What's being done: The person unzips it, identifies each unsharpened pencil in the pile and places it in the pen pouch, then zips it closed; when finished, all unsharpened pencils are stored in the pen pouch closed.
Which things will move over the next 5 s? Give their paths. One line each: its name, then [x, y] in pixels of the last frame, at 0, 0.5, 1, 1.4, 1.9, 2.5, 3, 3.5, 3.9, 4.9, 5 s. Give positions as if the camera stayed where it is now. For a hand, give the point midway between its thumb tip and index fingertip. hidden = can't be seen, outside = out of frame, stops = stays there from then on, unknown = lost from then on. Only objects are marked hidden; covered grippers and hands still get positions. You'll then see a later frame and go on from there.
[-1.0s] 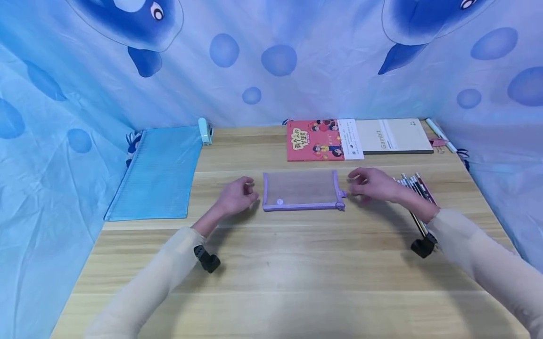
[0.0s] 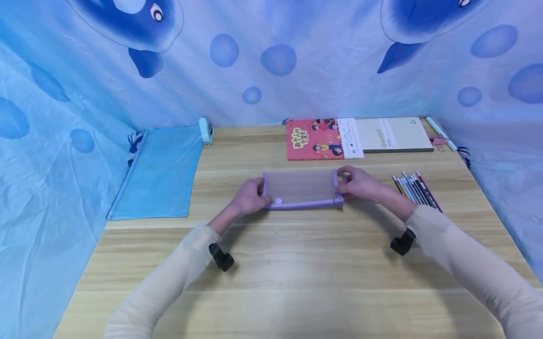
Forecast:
left hand: [263, 190] [302, 194] [336, 204] [341, 208] [338, 206] [326, 202] [326, 201] [321, 205] [304, 208] [260, 211] [259, 213]

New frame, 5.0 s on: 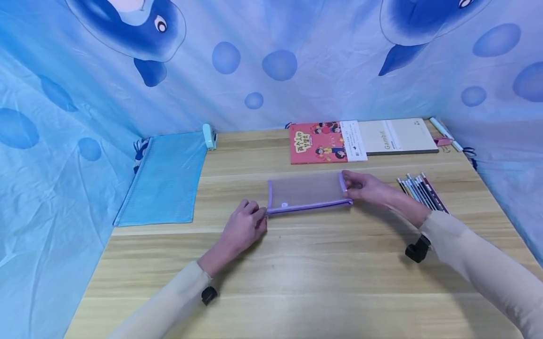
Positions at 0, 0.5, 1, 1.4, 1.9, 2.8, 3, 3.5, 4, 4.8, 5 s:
purple mesh zipper pen pouch: [307, 191] [309, 194] [308, 198] [306, 201] [295, 207] [285, 217] stops
dark gray unsharpened pencil: hidden hidden hidden hidden hidden [417, 213] [417, 213] [416, 213] [412, 216] [357, 202] [338, 197]
left hand: [262, 216] [263, 220] [292, 213] [312, 214] [304, 208] [294, 207] [294, 208] [294, 209] [294, 207] [292, 202] [293, 201]
right hand: [340, 183] [341, 185] [338, 188] [335, 186] [371, 177] [406, 194] [405, 196] [402, 197] [396, 195] [357, 180] [340, 175]

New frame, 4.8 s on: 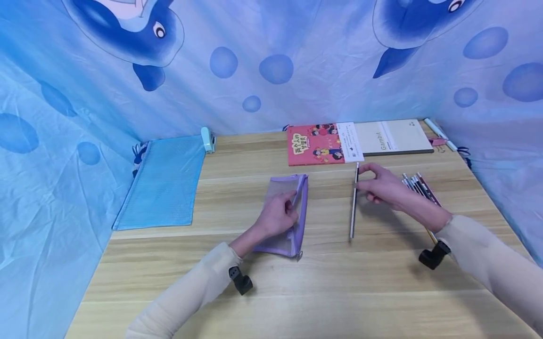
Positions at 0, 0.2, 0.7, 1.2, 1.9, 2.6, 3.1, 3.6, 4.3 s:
dark gray unsharpened pencil: [354, 202] [335, 196] [310, 197] [301, 204] hidden hidden hidden hidden hidden
right hand: [354, 180] [337, 175] [312, 182] [302, 193] [305, 186] [386, 186] [405, 195] [404, 200] unknown

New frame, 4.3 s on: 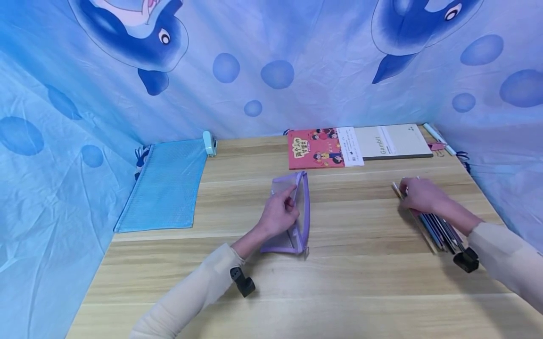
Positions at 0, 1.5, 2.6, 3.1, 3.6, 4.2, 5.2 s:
purple mesh zipper pen pouch: [288, 213] [299, 211] stops

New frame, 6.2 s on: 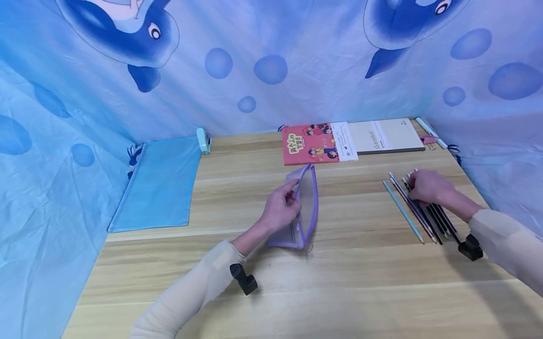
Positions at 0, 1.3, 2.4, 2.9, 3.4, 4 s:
black and silver unsharpened pencil: [423, 211] [361, 180] [304, 199] hidden hidden hidden
right hand: [411, 194] [364, 158] [306, 182] [308, 182] [349, 175] [412, 184]

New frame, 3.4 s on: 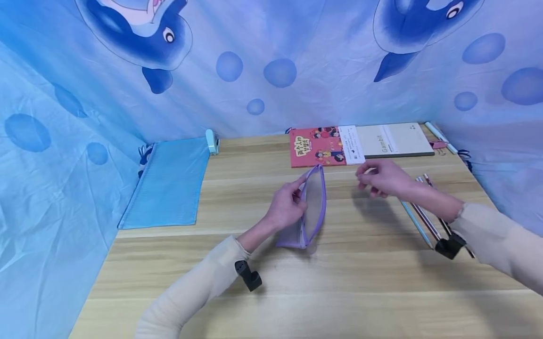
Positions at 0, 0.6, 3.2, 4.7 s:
dark unsharpened pencil: hidden [449, 220] hidden [312, 197]
right hand: [356, 178] [420, 188] unknown

